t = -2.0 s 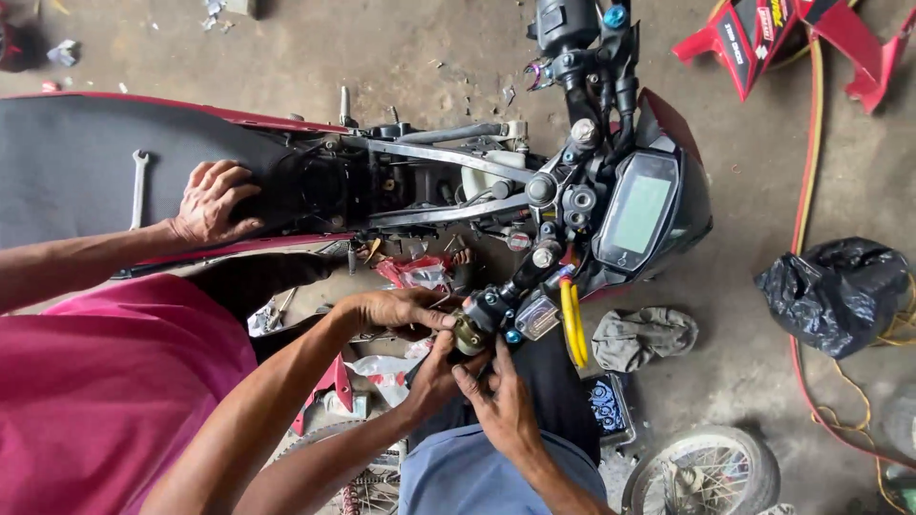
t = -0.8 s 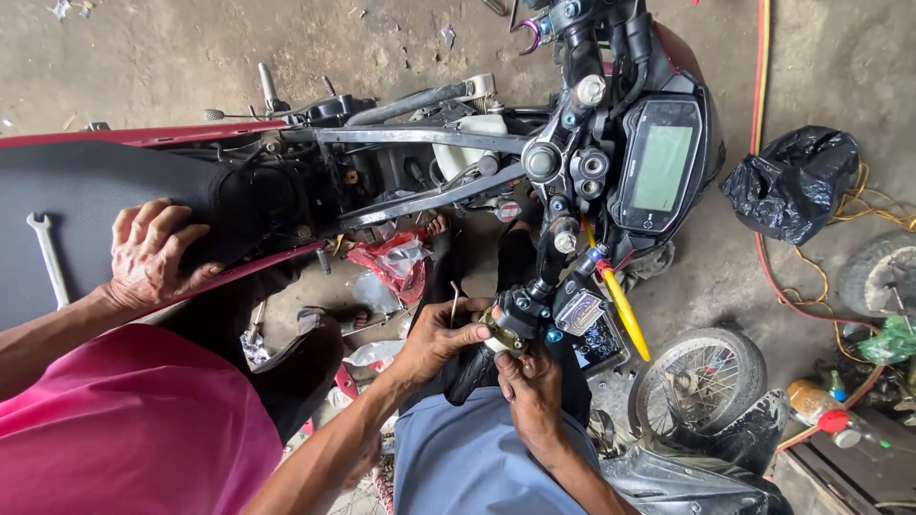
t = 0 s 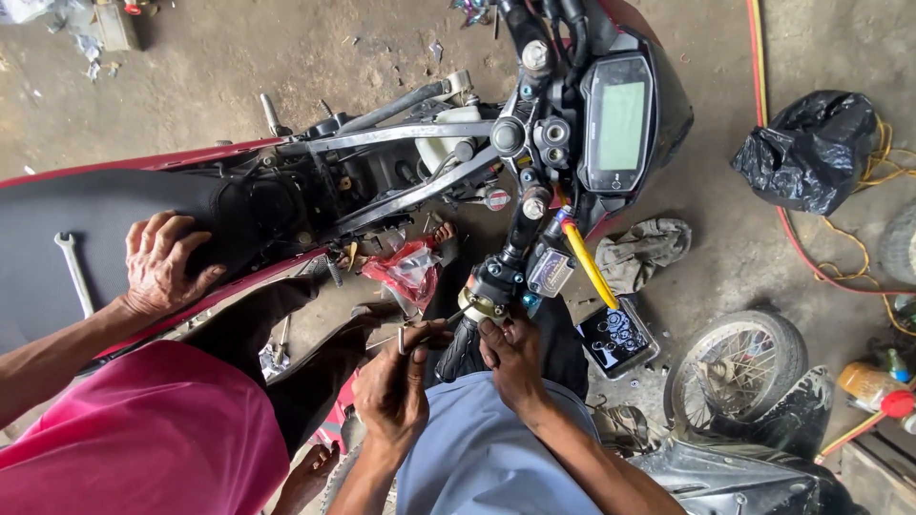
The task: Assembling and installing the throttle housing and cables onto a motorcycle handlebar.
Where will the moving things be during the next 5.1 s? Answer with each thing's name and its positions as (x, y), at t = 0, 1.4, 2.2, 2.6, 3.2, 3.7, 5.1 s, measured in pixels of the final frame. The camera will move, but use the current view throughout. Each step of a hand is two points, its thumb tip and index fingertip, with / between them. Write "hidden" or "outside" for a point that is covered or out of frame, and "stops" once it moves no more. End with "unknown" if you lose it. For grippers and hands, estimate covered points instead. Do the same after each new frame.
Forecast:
metal hex key: (401, 339) hidden (452, 347) hidden hidden hidden (491, 365)
metal throttle housing with black grip: (481, 308) (474, 331) (481, 307) (483, 310) (483, 313) (482, 313) (476, 309)
left hand: (419, 350)/(434, 326) (440, 349)/(452, 332) (439, 358)/(444, 332) (464, 385)/(466, 358) (461, 384)/(469, 352) (479, 399)/(481, 367) (470, 390)/(475, 379)
right hand: (483, 320)/(482, 310) (493, 299)/(499, 319) (483, 315)/(487, 310) (484, 323)/(485, 313) (481, 324)/(487, 324) (482, 324)/(485, 318) (474, 321)/(483, 311)

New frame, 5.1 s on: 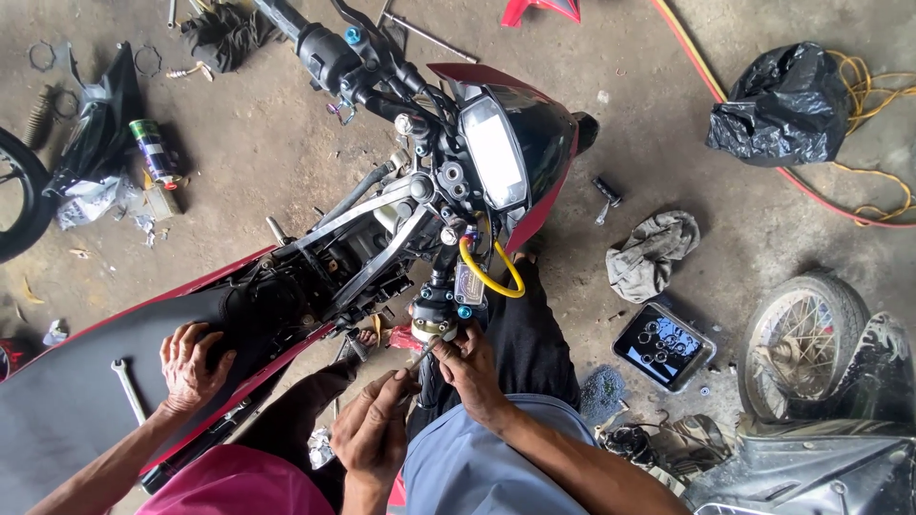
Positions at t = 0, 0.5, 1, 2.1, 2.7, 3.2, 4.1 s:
metal hex key: (415, 363) (424, 378) hidden (413, 373) (420, 357) (408, 353) (419, 339)
left hand: (404, 390)/(399, 377) (421, 391)/(439, 376) (436, 403)/(447, 383) (410, 384)/(383, 333) (401, 388)/(404, 367) (413, 355)/(404, 341) (391, 379)/(380, 347)
right hand: (431, 341)/(441, 332) (432, 342)/(440, 323) (433, 342)/(439, 328) (434, 347)/(444, 333) (432, 348)/(444, 329) (463, 339)/(451, 319) (472, 333)/(463, 323)

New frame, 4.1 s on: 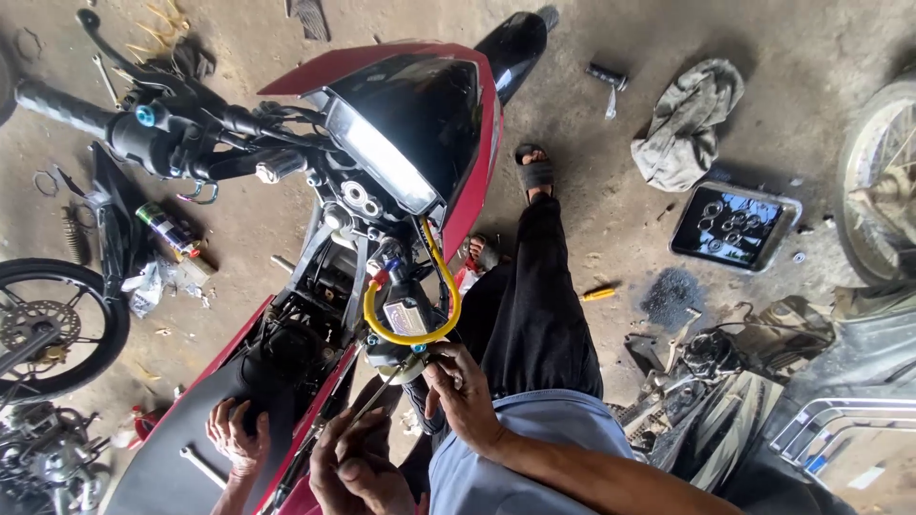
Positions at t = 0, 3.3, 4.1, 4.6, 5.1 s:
right hand: (431, 369)/(423, 355) (410, 362)/(425, 341) (402, 376)/(453, 310) unknown

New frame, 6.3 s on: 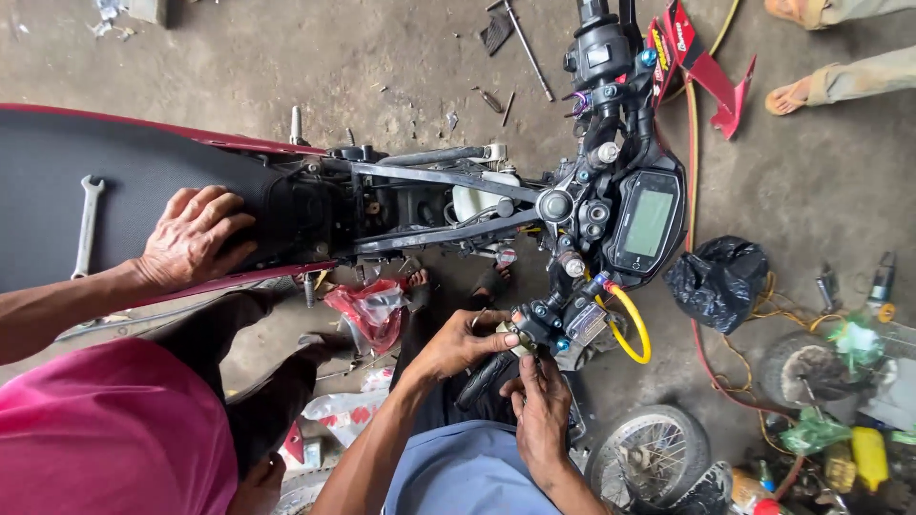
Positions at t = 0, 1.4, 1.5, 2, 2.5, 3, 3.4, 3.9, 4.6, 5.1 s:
metal hex key: hidden (395, 353) (402, 373) (486, 420) (470, 400) (444, 368) (455, 347) hidden hidden (525, 362)
metal throttle housing with black grip: (515, 339) (514, 345) (514, 345) (514, 345) (514, 345) (524, 344) (515, 340) (525, 342) (533, 349) (525, 348)
left hand: (517, 339)/(521, 319) (415, 354)/(418, 334) (425, 371)/(415, 342) (499, 421)/(462, 389) (427, 452)/(417, 416) (456, 373)/(451, 332) (465, 352)/(465, 316) (501, 380)/(504, 339) (533, 368)/(553, 335) (523, 371)/(526, 339)
right hand: (526, 355)/(522, 344) (487, 374)/(503, 387) (492, 371)/(513, 383) (505, 358)/(510, 375) (520, 357)/(523, 371) (516, 355)/(489, 351) (517, 355)/(519, 381) (525, 354)/(523, 378) (524, 359)/(531, 389) (520, 361)/(516, 389)

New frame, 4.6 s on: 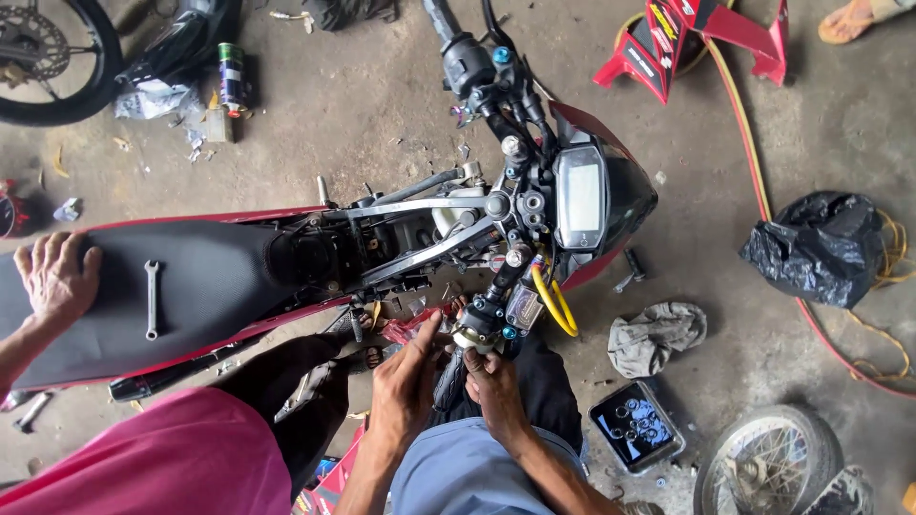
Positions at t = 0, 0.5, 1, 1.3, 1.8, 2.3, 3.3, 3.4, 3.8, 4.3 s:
metal hex key: hidden (415, 345) (426, 344) (445, 337) (453, 334) (431, 335) (425, 345) (424, 346) (421, 350) (432, 345)
left hand: (432, 352)/(435, 318) (408, 353)/(418, 326) (390, 341)/(395, 336) (411, 372)/(427, 331) (423, 364)/(402, 327) (419, 361)/(420, 325) (417, 375)/(434, 333) (410, 378)/(437, 340) (405, 362)/(423, 345) (404, 344)/(425, 353)
right hand: (466, 350)/(481, 379) (465, 353)/(473, 381) (462, 352)/(450, 362) (468, 350)/(452, 340) (464, 348)/(453, 338) (460, 351)/(467, 335) (458, 343)/(463, 366) (458, 344)/(462, 363) (447, 337)/(455, 331) (453, 337)/(453, 348)

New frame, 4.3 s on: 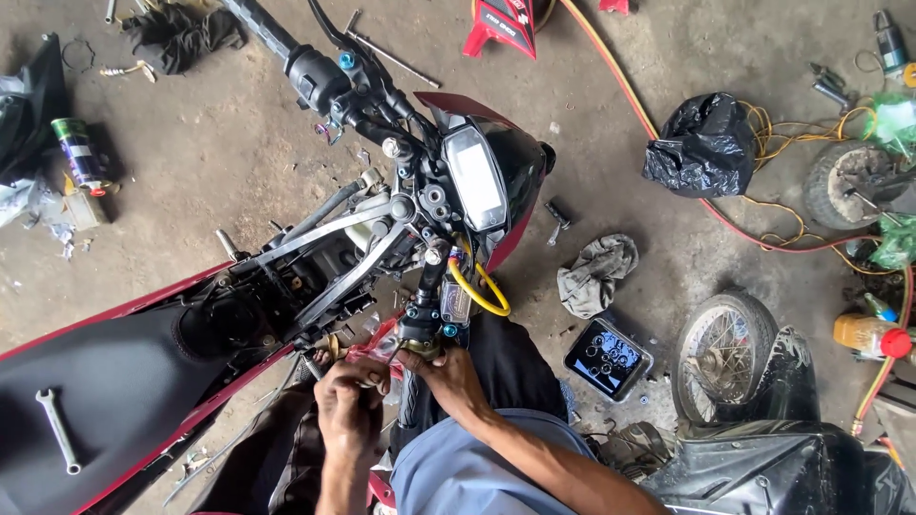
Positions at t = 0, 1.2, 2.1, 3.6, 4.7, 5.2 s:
metal hex key: (378, 375) (341, 410) (398, 396) hidden (563, 274) hidden
metal throttle housing with black grip: (418, 348) (413, 356) (413, 356) (413, 356) (418, 321) hidden
left hand: (347, 386)/(374, 384) (259, 437)/(306, 436) (347, 415)/(375, 407) (411, 430)/(412, 383) (425, 351)/(407, 347) unknown
right hand: (401, 356)/(407, 365) (439, 307)/(439, 305) (457, 321)/(447, 317) (455, 391)/(453, 354) (568, 296)/(542, 292) unknown

